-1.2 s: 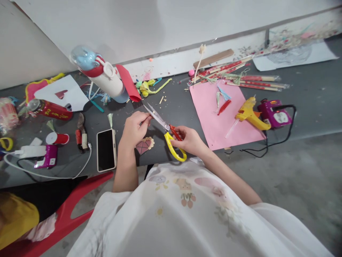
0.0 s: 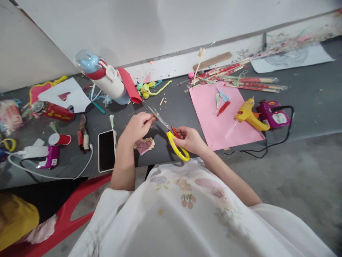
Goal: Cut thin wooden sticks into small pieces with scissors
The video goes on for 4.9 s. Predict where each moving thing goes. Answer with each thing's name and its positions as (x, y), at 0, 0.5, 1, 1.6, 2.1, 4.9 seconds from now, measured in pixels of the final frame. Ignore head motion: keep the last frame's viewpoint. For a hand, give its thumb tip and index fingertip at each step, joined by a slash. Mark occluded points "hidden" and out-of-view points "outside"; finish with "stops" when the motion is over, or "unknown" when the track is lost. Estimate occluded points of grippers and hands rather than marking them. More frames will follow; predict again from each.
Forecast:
scissors with yellow and red handles: (170, 131) (172, 121) (173, 121) (171, 125) (171, 127) (165, 130)
thin wooden stick: (152, 118) (157, 109) (155, 106) (150, 106) (149, 109) (139, 110)
left hand: (154, 119)/(153, 127) (153, 117)/(152, 113) (150, 113)/(150, 110) (142, 109)/(144, 108) (142, 113)/(144, 112) (162, 118)/(165, 110)
right hand: (171, 139)/(173, 137) (170, 128)/(171, 126) (171, 131)/(173, 127) (170, 135)/(171, 132) (171, 139)/(173, 132) (163, 131)/(165, 129)

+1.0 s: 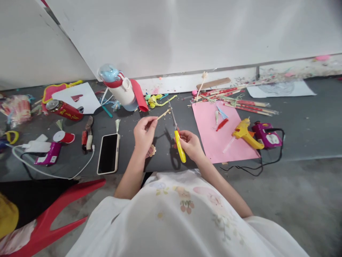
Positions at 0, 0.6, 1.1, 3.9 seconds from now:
scissors with yellow and red handles: (176, 131) (174, 134) (174, 136) (168, 138)
thin wooden stick: (162, 116) (159, 115) (158, 118) (149, 117)
left hand: (157, 121)/(157, 119) (150, 116)/(152, 116) (150, 120)/(152, 120) (168, 126)/(171, 120)
right hand: (174, 139)/(175, 136) (173, 143)/(174, 141) (174, 147)/(175, 141) (166, 139)/(168, 137)

